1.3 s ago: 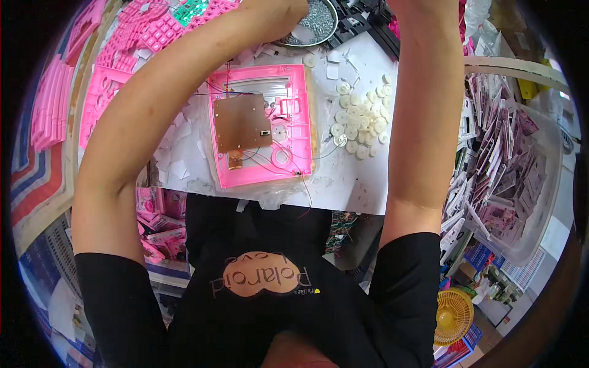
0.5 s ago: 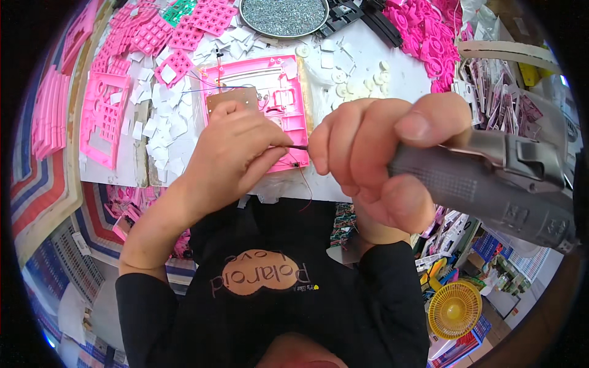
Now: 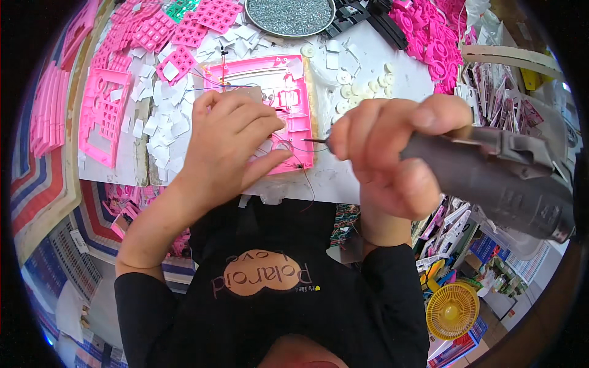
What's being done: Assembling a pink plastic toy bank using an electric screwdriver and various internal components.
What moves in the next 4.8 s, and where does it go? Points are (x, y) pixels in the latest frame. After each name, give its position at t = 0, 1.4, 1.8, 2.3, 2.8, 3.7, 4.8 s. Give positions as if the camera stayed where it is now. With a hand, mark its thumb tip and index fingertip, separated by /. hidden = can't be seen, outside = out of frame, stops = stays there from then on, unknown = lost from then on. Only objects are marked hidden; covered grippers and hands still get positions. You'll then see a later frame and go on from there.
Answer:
grey electric screwdriver: (474, 173) (466, 130) (427, 118) (419, 117) (385, 139) (488, 76) (494, 38)
left hand: (282, 150)/(277, 127) (258, 152)/(272, 131) (260, 149)/(273, 132) (261, 150)/(271, 132) (271, 151)/(270, 140) (276, 2)/outside (224, 67)/(226, 61)
right hand: (394, 175)/(419, 96) (389, 171)/(403, 85) (299, 132)/(322, 80) (290, 122)/(311, 82) (277, 134)/(291, 120) (405, 53)/(408, 15) (231, 55)/(234, 49)

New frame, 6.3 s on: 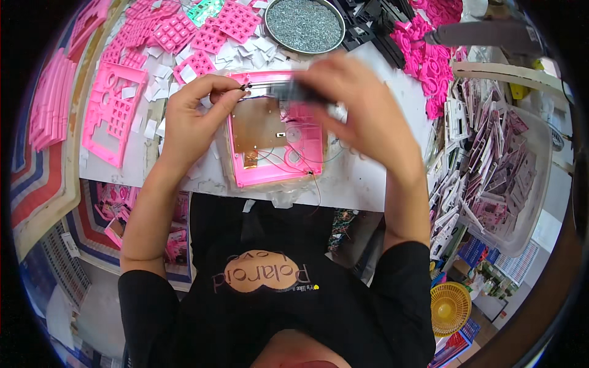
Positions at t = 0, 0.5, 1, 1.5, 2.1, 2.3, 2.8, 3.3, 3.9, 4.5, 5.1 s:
grey electric screwdriver: (483, 36) (483, 36) (483, 36) (483, 36) (483, 36) (483, 36) (483, 36) (483, 36) (483, 36) (440, 15) (480, 39)
black plastic roller mechanism: (306, 92) (271, 126) (262, 126) (266, 129) (263, 134) (261, 134) (257, 137) (259, 138) (269, 134) stops
left hand: (236, 96)/(237, 90) (248, 114)/(250, 106) (247, 114)/(251, 106) (247, 118)/(257, 108) (251, 114)/(250, 107) (251, 117)/(249, 109) (254, 121)/(250, 116) (256, 116)/(252, 114) (296, 28)/(291, 28) (296, 18)/(284, 19) (252, 138)/(265, 112)
right hand: (314, 109)/(299, 78) (286, 140)/(282, 94) (272, 149)/(265, 96) (284, 144)/(276, 107) (283, 149)/(262, 118) (283, 144)/(264, 121) (281, 144)/(269, 123) (286, 149)/(271, 119) (481, 17)/(500, 12) (431, 10)/outside (277, 157)/(278, 121)

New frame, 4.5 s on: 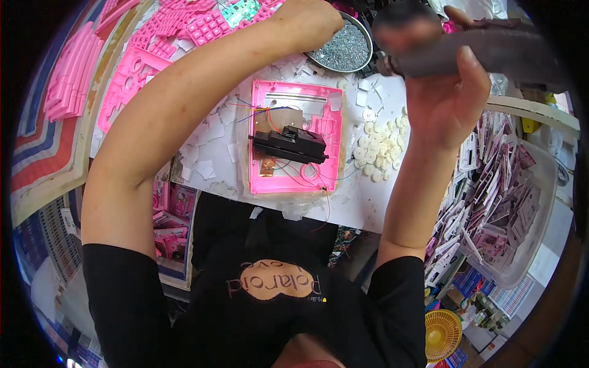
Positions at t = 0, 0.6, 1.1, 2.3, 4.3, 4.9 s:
grey electric screwdriver: (469, 53) (500, 77) (500, 77) (500, 77) (476, 177) (447, 157)
left hand: (326, 34)/(315, 33) (273, 147)/(289, 124) (269, 157)/(283, 132) (307, 91)/(295, 89) (274, 162)/(275, 130) (272, 165)/(280, 135)
right hand: (462, 47)/(442, 1) (294, 169)/(301, 134) (291, 162)/(294, 134) (489, 128)/(516, 112) (424, 165)/(442, 120) (323, 130)/(345, 94)

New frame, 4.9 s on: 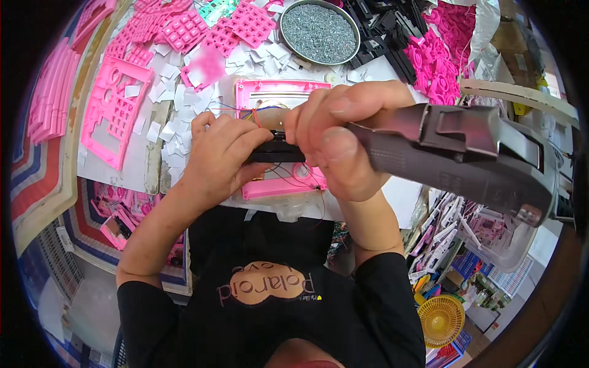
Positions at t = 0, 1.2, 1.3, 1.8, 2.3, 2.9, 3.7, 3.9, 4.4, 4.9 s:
grey electric screwdriver: (446, 154) (480, 65) (480, 65) (480, 65) (480, 65) (493, 64) (506, 144) (496, 156) (482, 101) (443, 59)
black plastic roller mechanism: (278, 149) (282, 130) (285, 119) (287, 96) (284, 94) (287, 93) (287, 93) (287, 93) (297, 93) (298, 98)
left hand: (262, 167)/(268, 136) (269, 164)/(254, 108) (265, 158)/(241, 102) (250, 137)/(245, 132) (248, 139)/(246, 131) (307, 36)/(303, 29) (313, 102)/(310, 98) (300, 124)/(302, 118) (290, 111)/(293, 93) (286, 108)/(294, 88)
right hand: (315, 138)/(338, 95) (302, 152)/(296, 118) (305, 132)/(302, 98) (298, 80)/(298, 87) (299, 112)/(297, 83) (514, 66)/outside (454, 111)/(462, 78) (434, 132)/(449, 91) (380, 62)/(391, 47) (311, 52)/(325, 46)

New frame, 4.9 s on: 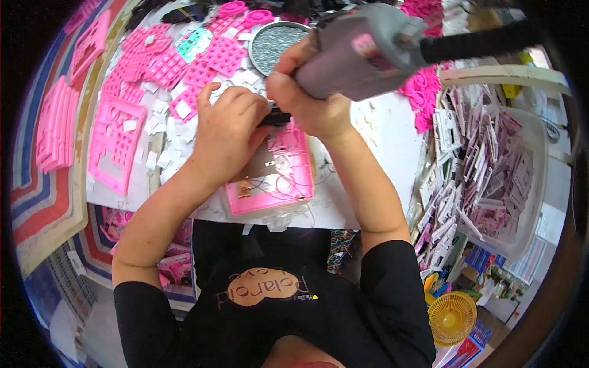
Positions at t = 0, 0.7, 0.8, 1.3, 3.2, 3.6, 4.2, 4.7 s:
grey electric screwdriver: (357, 57) (495, 53) stops
pink wheel knob: hidden hidden (391, 55) (299, 166) (280, 161) stops
pink front panel with keypad holes: (90, 46) (90, 46) (90, 46) (90, 46) (84, 48) (110, 28) (226, 140) (251, 126)
Hello Kitty printed faceplate: hidden (446, 128) (446, 128) (446, 128) hidden (445, 135) (423, 112) (245, 165)
left hand: (264, 128)/(267, 109) (156, 276)/(151, 241) (176, 255)/(177, 224) (296, 175)/(288, 180) (92, 39)/(90, 39) (70, 53)/(72, 44) (156, 186)/(182, 132) (200, 165)/(198, 128)
right hand: (266, 78)/(277, 70) (375, 52)/(390, 52) (390, 56)/(403, 57) (312, 166)/(316, 148) (358, 172)/(360, 164) (444, 147)/(449, 140) (442, 168)/(433, 142) (315, 205)/(336, 143)

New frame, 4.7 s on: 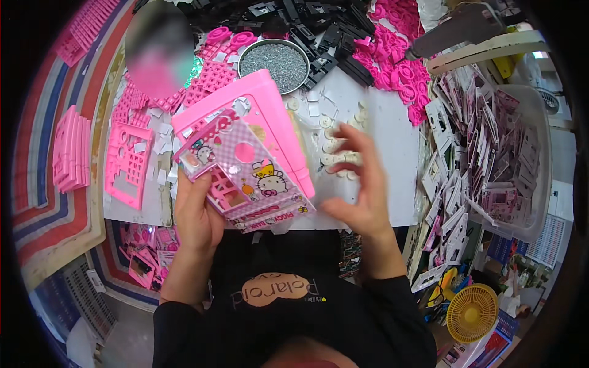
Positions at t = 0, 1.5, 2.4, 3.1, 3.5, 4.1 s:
pink front panel with keypad holes: (248, 138) (245, 154) (248, 144) (247, 126) (264, 165) (260, 164)
Hello Kitty printed faceplate: (245, 173) (234, 171) (242, 154) (256, 146) hidden hidden
left hand: (203, 175)/(201, 143) (250, 178)/(190, 124) (183, 150)/(201, 158) (186, 147)/(190, 131) (230, 218)/(238, 193) (255, 222)/(267, 182)
right hand: (308, 203)/(322, 143) (258, 225)/(261, 163) (277, 203)/(276, 158) (297, 160)/(284, 136) (291, 166)/(278, 134) (360, 125)/(359, 116)

